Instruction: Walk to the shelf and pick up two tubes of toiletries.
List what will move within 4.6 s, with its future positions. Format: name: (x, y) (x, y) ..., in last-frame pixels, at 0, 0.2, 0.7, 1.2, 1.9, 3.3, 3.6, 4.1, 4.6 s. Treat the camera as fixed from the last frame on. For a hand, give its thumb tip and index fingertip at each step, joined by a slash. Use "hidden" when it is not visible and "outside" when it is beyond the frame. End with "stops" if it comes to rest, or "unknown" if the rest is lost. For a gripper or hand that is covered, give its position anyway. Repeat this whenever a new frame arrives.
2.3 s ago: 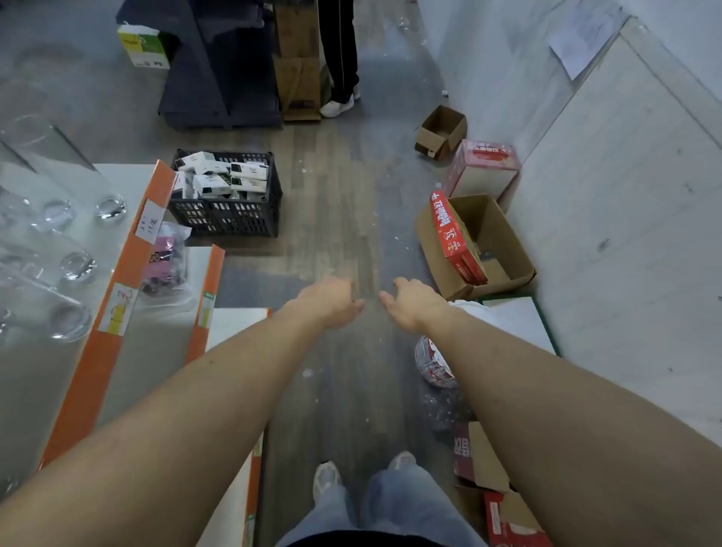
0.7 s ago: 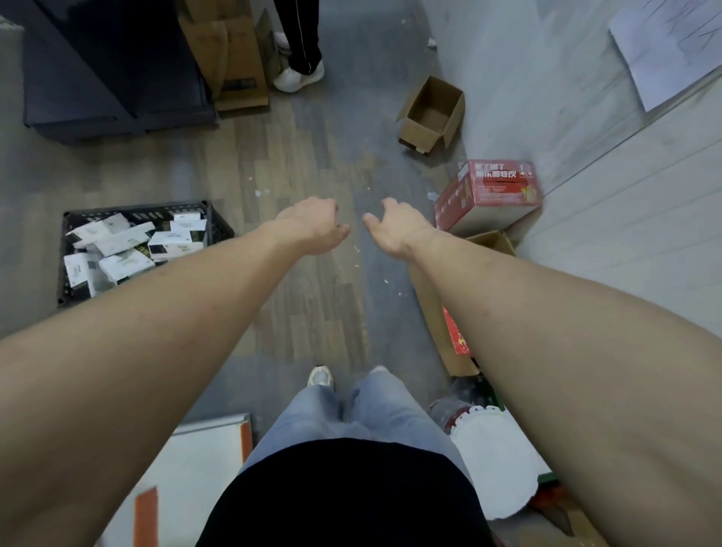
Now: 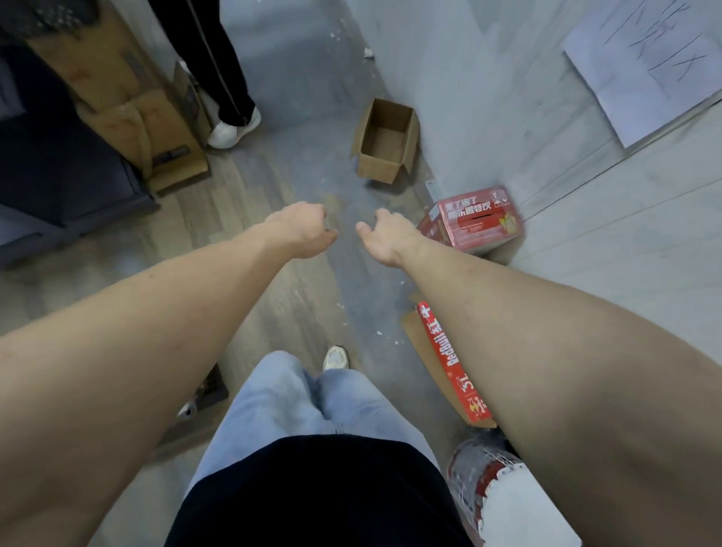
left hand: (336, 228)/(320, 215) (361, 180)/(347, 170) (371, 78)/(363, 75) outside outside outside outside outside outside
right hand: (361, 224)/(380, 218) (385, 181)/(404, 180) (390, 81)/(410, 93) (403, 4)/(419, 21) outside outside outside outside outside

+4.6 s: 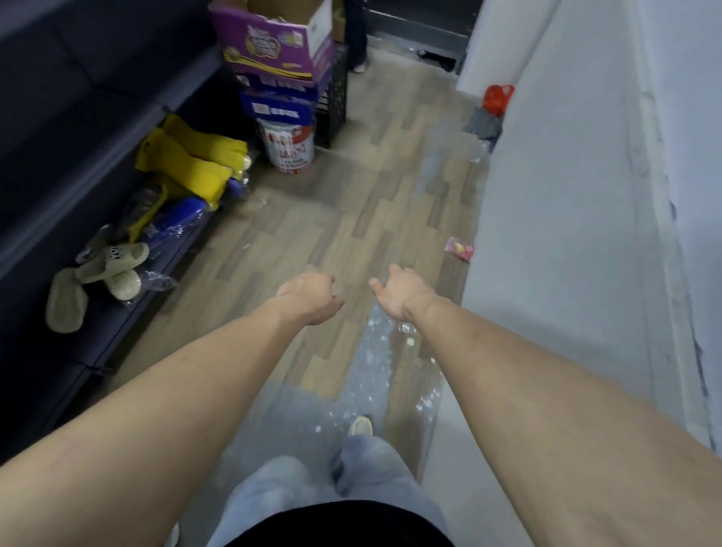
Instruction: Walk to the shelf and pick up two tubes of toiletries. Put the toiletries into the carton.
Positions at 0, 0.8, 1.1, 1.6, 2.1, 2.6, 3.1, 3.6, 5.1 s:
white facial cleanser tube with pink and blue label: hidden hidden hidden outside outside outside outside hidden (297, 65)
pale green cleanser tube with dark top: hidden hidden hidden outside outside outside outside outside (338, 78)
left hand: (340, 294)/(327, 279) (154, 173)/(140, 177) (15, 157)/(7, 172) outside outside outside unknown
right hand: (373, 277)/(392, 273) (182, 168)/(201, 162) (40, 146)/(60, 137) outside outside outside outside outside (327, 109)/(346, 104)

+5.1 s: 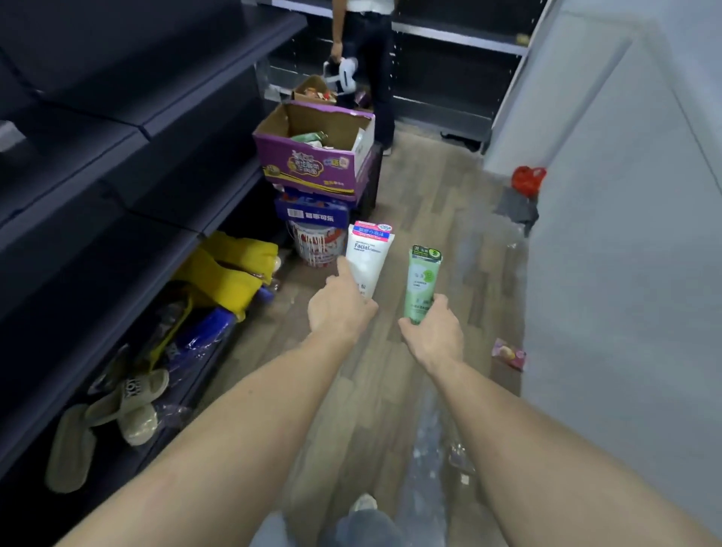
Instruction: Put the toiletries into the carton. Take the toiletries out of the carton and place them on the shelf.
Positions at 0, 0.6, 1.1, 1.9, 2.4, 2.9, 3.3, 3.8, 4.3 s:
white facial cleanser tube with pink and blue label: (367, 259) (437, 245) (453, 191) (389, 118) (318, 113) (311, 132) (310, 136) (276, 100) (225, 11)
pale green cleanser tube with dark top: (422, 283) (487, 258) (495, 191) (418, 104) (341, 88) (320, 108) (318, 120) (289, 82) outside
left hand: (368, 299)/(341, 264) (437, 274)/(419, 251) (457, 214)/(439, 199) (407, 127)/(384, 125) (337, 115)/(316, 121) (327, 130)/(309, 139) (328, 135)/(314, 145) (297, 101)/(281, 104) (256, 18)/(235, 13)
right hand: (407, 318)/(428, 304) (473, 285)/(489, 281) (483, 216)/(499, 212) (419, 124)/(424, 119) (350, 106)/(350, 100) (333, 119)/(331, 117) (330, 130)/(328, 129) (301, 99)/(298, 92) (266, 20)/(263, 8)

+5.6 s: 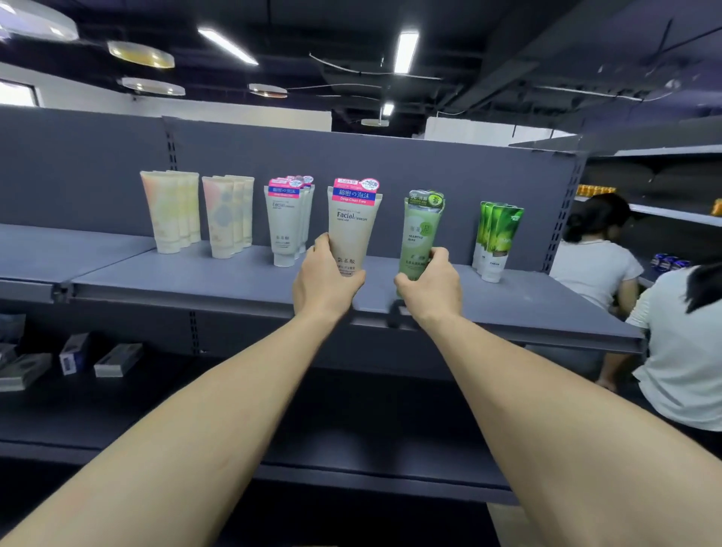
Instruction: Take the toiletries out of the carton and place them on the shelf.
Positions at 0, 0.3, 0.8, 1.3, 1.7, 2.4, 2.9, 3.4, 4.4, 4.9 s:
white facial cleanser tube with pink and blue label: (352, 228) (365, 224) (366, 221) (352, 217) (333, 224) (285, 221) (284, 220) (279, 236) stops
pale green cleanser tube with dark top: (420, 235) (436, 235) (427, 228) (427, 226) (426, 239) stops
left hand: (362, 270)/(337, 243) (377, 262)/(352, 239) (376, 253)/(353, 232) (363, 251)/(339, 229) (350, 263)/(320, 245) (286, 258)/(260, 239) (282, 254)/(261, 237) (281, 260)/(255, 245) outside outside
right hand: (400, 273)/(425, 256) (427, 269)/(443, 256) (421, 259)/(434, 252) (414, 259)/(439, 252) (396, 264)/(405, 254) (326, 256)/(336, 249) (333, 254)/(344, 247) (332, 263)/(341, 257) outside/(415, 513) outside

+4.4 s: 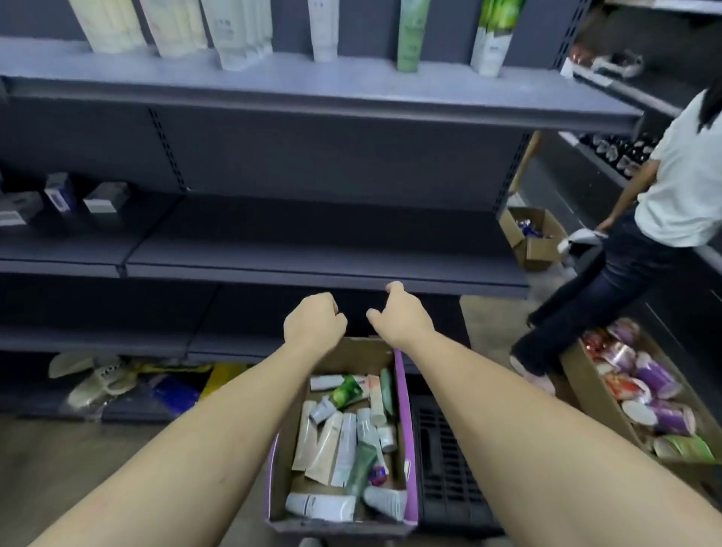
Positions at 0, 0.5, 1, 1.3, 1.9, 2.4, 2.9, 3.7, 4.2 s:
bright green aloe tube with white cap: (337, 398) (337, 398) (337, 398) (337, 398) (340, 390) (331, 394) (331, 396) (324, 335) (310, 221)
pale green cleanser tube with dark top: (361, 470) (361, 470) (361, 470) (361, 470) (357, 454) (368, 418) (361, 406) (362, 338) (367, 235)
left hand: (336, 311)/(335, 313) (336, 365)/(334, 366) (332, 404)/(328, 399) (334, 408)/(329, 396) (334, 413)/(320, 392) (330, 422)/(317, 411) (337, 416)/(318, 405) (339, 357)/(317, 351) (330, 249)/(301, 240)
right hand: (373, 307)/(390, 286) (366, 372)/(378, 365) (359, 435)/(371, 430) (351, 458)/(370, 458) (349, 466)/(371, 453) (356, 418)/(362, 427) (352, 415)/(365, 416) (348, 350)/(366, 353) (357, 257)/(371, 251)

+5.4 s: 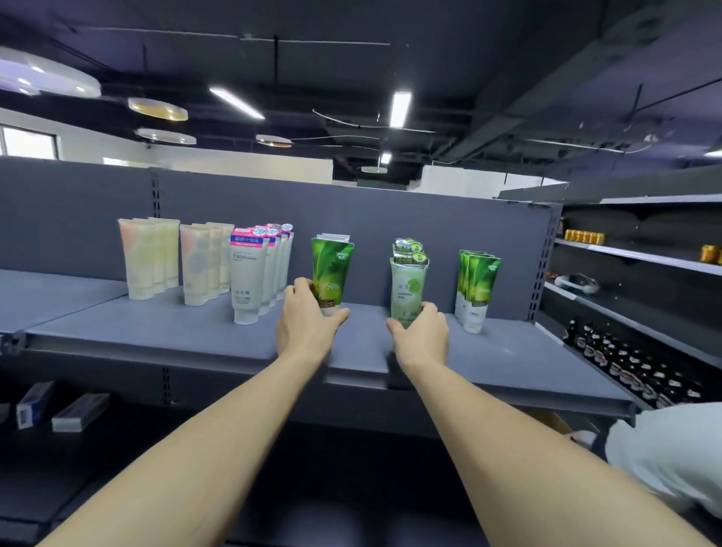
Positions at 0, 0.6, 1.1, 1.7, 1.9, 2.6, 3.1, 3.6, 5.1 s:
bright green aloe tube with white cap: (329, 274) (345, 272) (334, 271) (358, 283) (401, 286) (488, 289) (482, 288) (487, 287) hidden
left hand: (345, 308)/(316, 289) (358, 298)/(330, 282) (348, 301)/(319, 284) (376, 319)/(340, 299) (418, 326)/(385, 305) (508, 319)/(477, 307) (497, 315)/(469, 301) (503, 316)/(474, 303) outside
right hand: (395, 316)/(418, 308) (391, 305)/(414, 300) (392, 312)/(424, 305) (399, 317)/(411, 318) (433, 323)/(443, 323) (512, 308)/(509, 309) (508, 306)/(507, 306) (514, 309)/(513, 311) outside

